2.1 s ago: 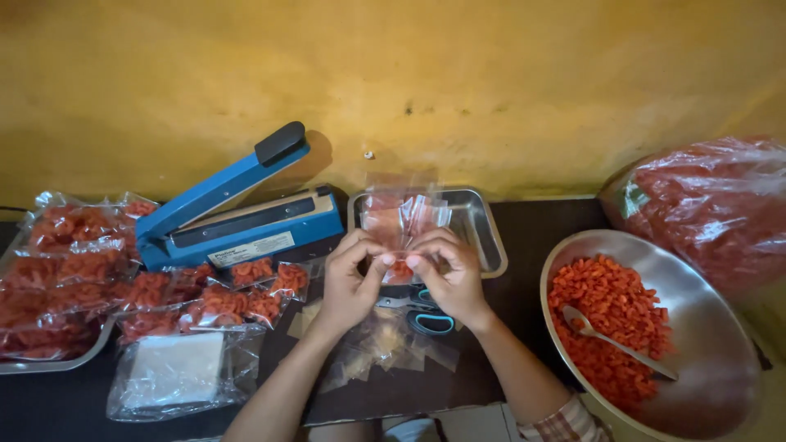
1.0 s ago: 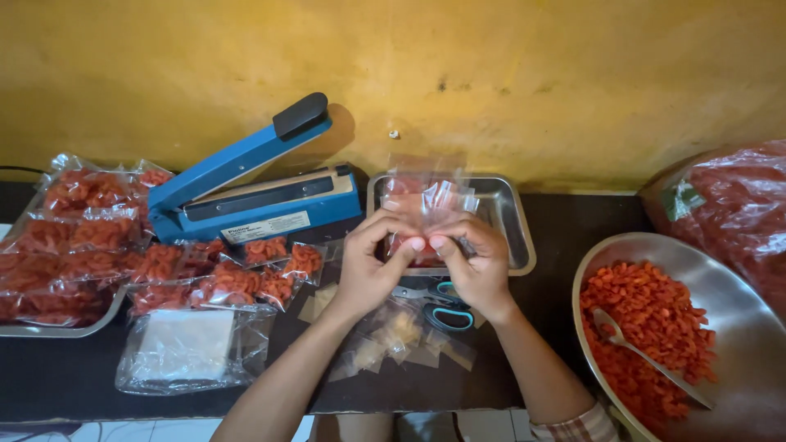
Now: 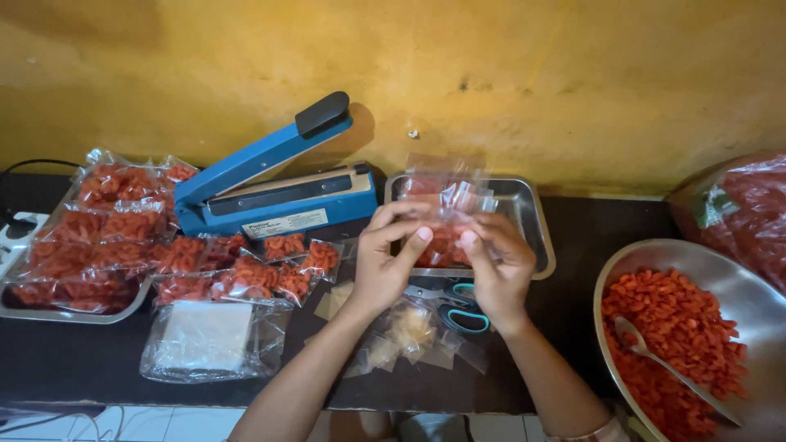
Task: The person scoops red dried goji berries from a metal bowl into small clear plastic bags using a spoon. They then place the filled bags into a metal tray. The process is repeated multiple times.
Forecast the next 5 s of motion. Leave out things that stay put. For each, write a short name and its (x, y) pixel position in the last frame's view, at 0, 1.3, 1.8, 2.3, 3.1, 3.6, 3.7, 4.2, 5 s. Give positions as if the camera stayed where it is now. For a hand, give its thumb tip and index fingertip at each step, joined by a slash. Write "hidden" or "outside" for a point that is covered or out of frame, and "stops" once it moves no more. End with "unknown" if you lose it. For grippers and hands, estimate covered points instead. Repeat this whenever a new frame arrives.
left hand: (428, 234)/(435, 223) (437, 248)/(437, 245) (436, 246)/(434, 243) (435, 244)/(431, 222) (432, 248)/(431, 233) (429, 247)/(427, 237) stops
right hand: (468, 235)/(462, 228) (449, 244)/(454, 245) (451, 243)/(456, 248) (460, 240)/(456, 237) (485, 232)/(478, 226) (460, 243)/(454, 236) (462, 241)/(457, 238) (457, 250)/(456, 239) (455, 250)/(451, 246)

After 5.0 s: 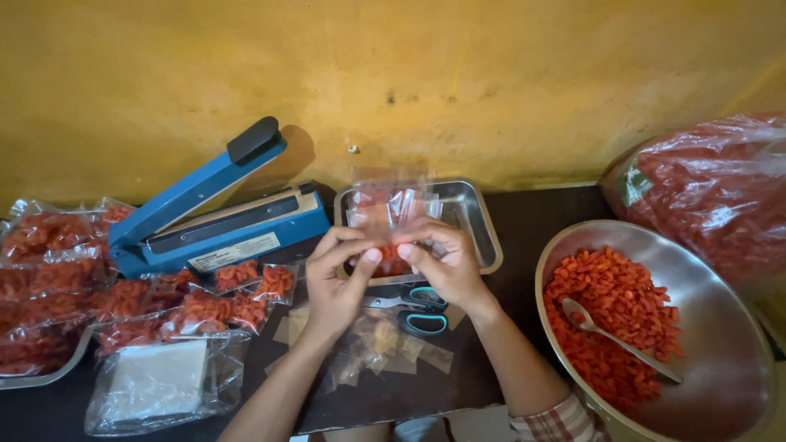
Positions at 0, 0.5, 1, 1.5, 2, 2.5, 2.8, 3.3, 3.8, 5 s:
small clear bag of red berries: (388, 250) (389, 231) (388, 222) (388, 221) (379, 223) (387, 234) (389, 235) (383, 238) (390, 251) (421, 238)
left hand: (377, 254)/(377, 244) (366, 246)/(367, 234) (363, 249)/(364, 241) (363, 246)/(365, 240) (361, 241)/(357, 233) (374, 247)/(371, 240) (371, 246)/(368, 240) (367, 242)/(363, 224) (379, 248)/(376, 244) (437, 306)/(429, 291)
right hand: (402, 250)/(398, 247) (408, 239)/(398, 233) (409, 238)/(408, 231) (413, 240)/(407, 240) (404, 243)/(399, 240) (406, 236)/(418, 209) (411, 233)/(415, 216) (384, 259)/(395, 226) (395, 253)/(394, 243) (438, 236)/(438, 239)

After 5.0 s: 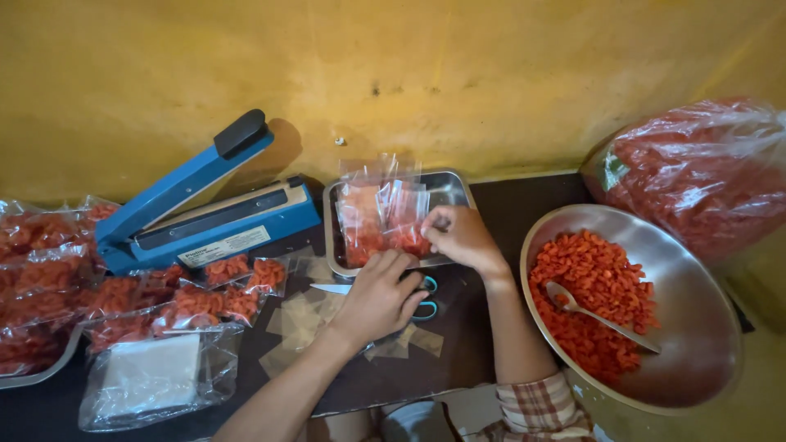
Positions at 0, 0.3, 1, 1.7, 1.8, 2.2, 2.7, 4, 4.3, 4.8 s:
empty small clear plastic bag: hidden hidden hidden hidden hidden hidden (276, 362) (279, 329) (314, 312) (362, 320)
left hand: (425, 297)/(417, 283) (426, 299)/(426, 264) (421, 295)/(417, 258) (410, 273)/(408, 261) (396, 261)/(392, 252) (343, 245)/(330, 228) (180, 399)/(171, 395) (137, 408)/(109, 387) (290, 335)/(256, 295) (348, 317)/(337, 284)
right hand: (426, 229)/(426, 231) (415, 237)/(435, 204) (407, 248)/(420, 203) (411, 233)/(432, 195) (419, 210)/(442, 179) (399, 246)/(402, 232) (262, 358)/(257, 351) (272, 305)/(272, 305) (347, 287)/(348, 296) (427, 238)/(435, 225)

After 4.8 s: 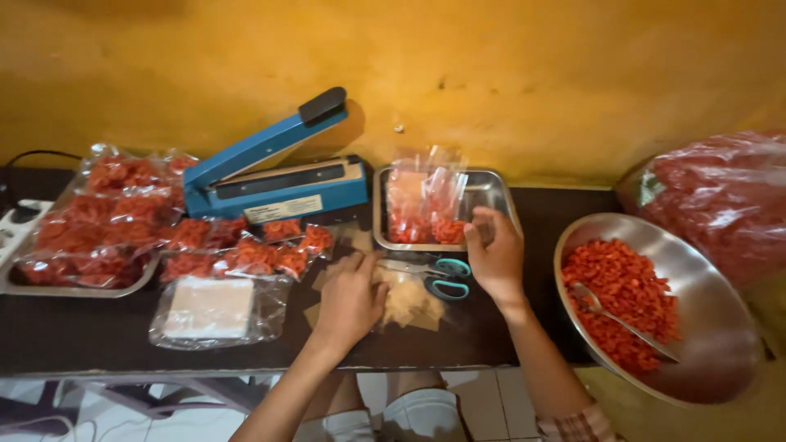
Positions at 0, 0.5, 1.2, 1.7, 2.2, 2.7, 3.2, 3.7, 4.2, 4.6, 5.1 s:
small clear bag of red berries: (448, 223) (452, 218) (450, 210) (438, 209) (435, 211) (435, 214) (437, 213) (439, 212) (441, 207) (444, 200) (437, 209)
left hand: (386, 286)/(381, 254) (429, 261)/(425, 240) (436, 197)/(438, 187) (427, 208)/(428, 202) (426, 211)/(425, 205) (420, 211)/(422, 206) (431, 217)/(428, 210) (427, 213)/(429, 208) (424, 212)/(430, 206) (431, 217)/(432, 209) (425, 216)/(421, 196)
right hand: (465, 226)/(473, 215) (476, 216)/(476, 211) (458, 195)/(460, 194) (449, 218)/(447, 205) (440, 231)/(439, 217) (446, 224)/(442, 210) (442, 220)/(443, 215) (450, 210)/(447, 206) (466, 210)/(460, 211) (468, 205)/(470, 186) (449, 214)/(460, 191)

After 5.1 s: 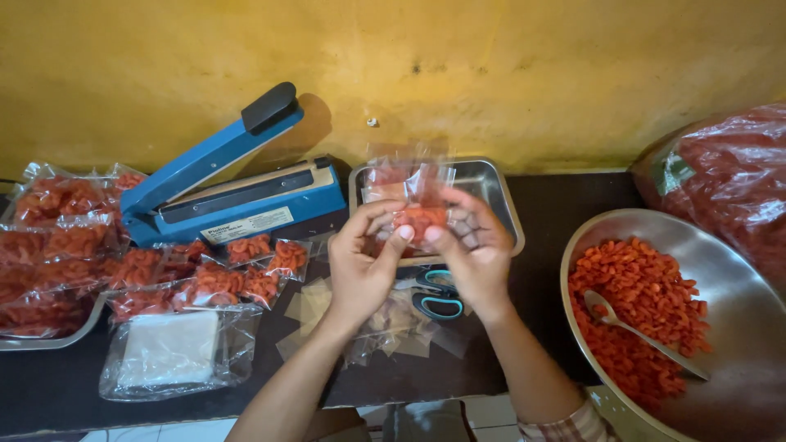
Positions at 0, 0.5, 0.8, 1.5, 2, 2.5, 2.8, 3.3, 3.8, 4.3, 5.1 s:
left hand: (408, 229)/(402, 205) (409, 232)/(413, 208) (411, 231)/(404, 189) (395, 221)/(398, 215) (406, 236)/(400, 199) (415, 238)/(406, 209) (414, 236)/(407, 210) (406, 231)/(407, 206) (417, 237)/(405, 198) (395, 221)/(394, 217) (416, 239)/(397, 218)
right hand: (436, 226)/(448, 196) (448, 224)/(453, 218) (443, 234)/(446, 217) (454, 227)/(462, 216) (427, 250)/(451, 203) (431, 235)/(437, 203) (434, 235)/(433, 217) (438, 234)/(435, 219) (442, 226)/(438, 235) (431, 231)/(438, 232) (432, 232)/(438, 230)

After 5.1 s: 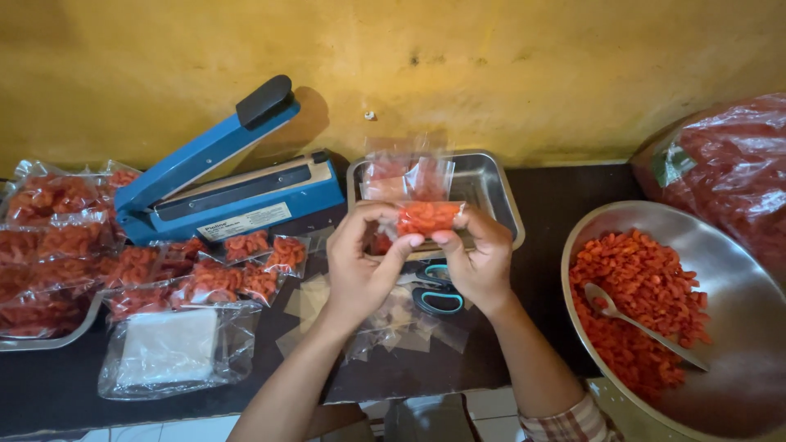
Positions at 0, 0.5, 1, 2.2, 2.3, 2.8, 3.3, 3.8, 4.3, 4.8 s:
small clear bag of red berries: (427, 217) (425, 220) (419, 216) (418, 230) (426, 235) (458, 201) (429, 223) (430, 229) stops
empty small clear plastic bag: hidden hidden hidden hidden hidden hidden hidden hidden (385, 309) (408, 301)
left hand: (416, 236)/(397, 215) (419, 241)/(411, 216) (417, 239)/(410, 215) (427, 249)/(408, 217) (426, 254)/(416, 217) (413, 232)/(403, 195) (421, 256)/(419, 219) (367, 310)/(363, 289) (359, 319)/(361, 287) (404, 327)/(388, 276)
right hand: (432, 229)/(438, 226) (434, 235)/(443, 231) (434, 235)/(439, 236) (432, 247)/(436, 231) (454, 245)/(437, 226) (476, 189)/(472, 187) (439, 222)/(447, 210) (434, 215)/(446, 202) (390, 299)/(390, 284) (434, 305)/(439, 306)

